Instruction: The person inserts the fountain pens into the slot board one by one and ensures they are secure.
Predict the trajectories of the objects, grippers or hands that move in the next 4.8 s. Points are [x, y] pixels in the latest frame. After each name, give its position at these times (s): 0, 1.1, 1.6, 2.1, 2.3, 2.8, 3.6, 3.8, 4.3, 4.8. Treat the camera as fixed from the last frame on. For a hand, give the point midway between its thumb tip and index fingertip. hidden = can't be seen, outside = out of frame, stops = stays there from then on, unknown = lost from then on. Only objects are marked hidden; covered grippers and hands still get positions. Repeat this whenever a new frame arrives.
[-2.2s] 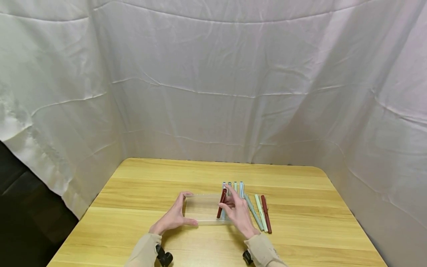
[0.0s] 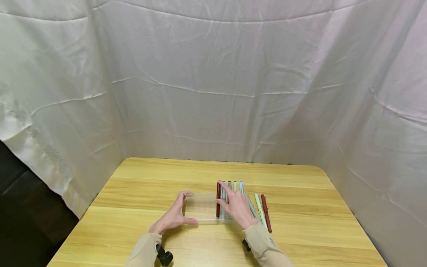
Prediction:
right hand: [218, 191] [218, 190] [221, 191] [233, 191] [241, 189] [260, 189] [267, 197] stops

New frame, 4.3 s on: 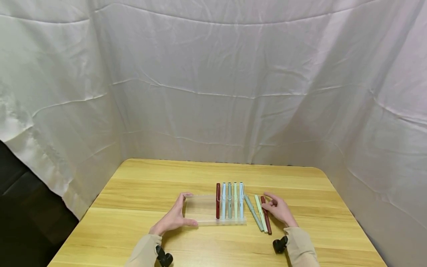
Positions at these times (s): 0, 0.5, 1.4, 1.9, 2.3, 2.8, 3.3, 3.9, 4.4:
dark red fountain pen: [266, 214] [267, 216] [268, 217] [268, 217] [269, 215] [267, 211] [266, 205] [261, 202] [250, 200]
right hand: [265, 199] [265, 201] [263, 203] [265, 204] [267, 201] [267, 195] [263, 190] [257, 187] [248, 189]

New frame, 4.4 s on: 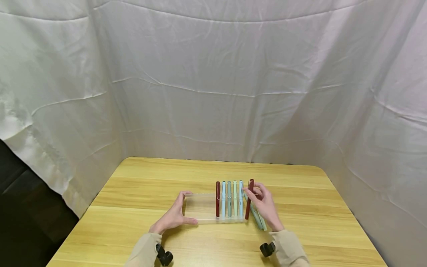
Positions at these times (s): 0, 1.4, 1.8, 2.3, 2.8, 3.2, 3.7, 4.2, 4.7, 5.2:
dark red fountain pen: [250, 199] [229, 199] [224, 198] [218, 199] [217, 201] [215, 202] [215, 202] [214, 201] stops
right hand: [248, 188] [231, 189] [226, 188] [220, 190] [217, 190] [216, 191] [216, 192] [214, 193] [213, 192] [213, 190]

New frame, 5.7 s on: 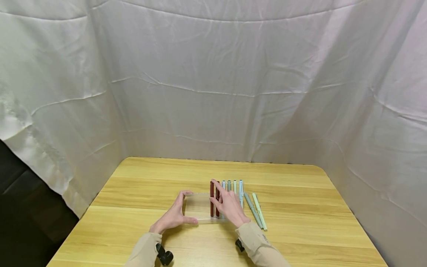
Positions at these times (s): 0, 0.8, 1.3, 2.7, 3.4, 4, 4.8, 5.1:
right hand: [212, 189] [226, 189] [253, 190] [258, 202] stops

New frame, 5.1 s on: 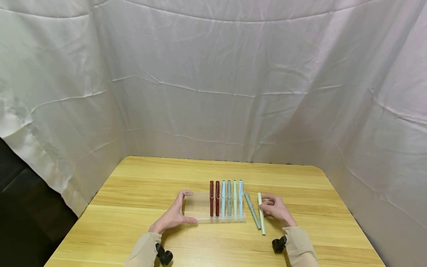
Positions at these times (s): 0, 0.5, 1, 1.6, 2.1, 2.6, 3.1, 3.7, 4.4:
pale green fountain pen: [262, 214] [261, 212] [261, 209] [261, 206] [258, 203] [251, 203] [243, 200] [231, 198] [218, 200]
right hand: [260, 202] [261, 200] [260, 196] [259, 193] [255, 192] [250, 191] [244, 189] [233, 188] [221, 189]

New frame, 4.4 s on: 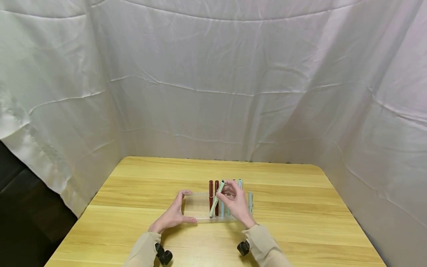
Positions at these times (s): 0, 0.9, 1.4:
right hand: [221, 188] [213, 191] [210, 192]

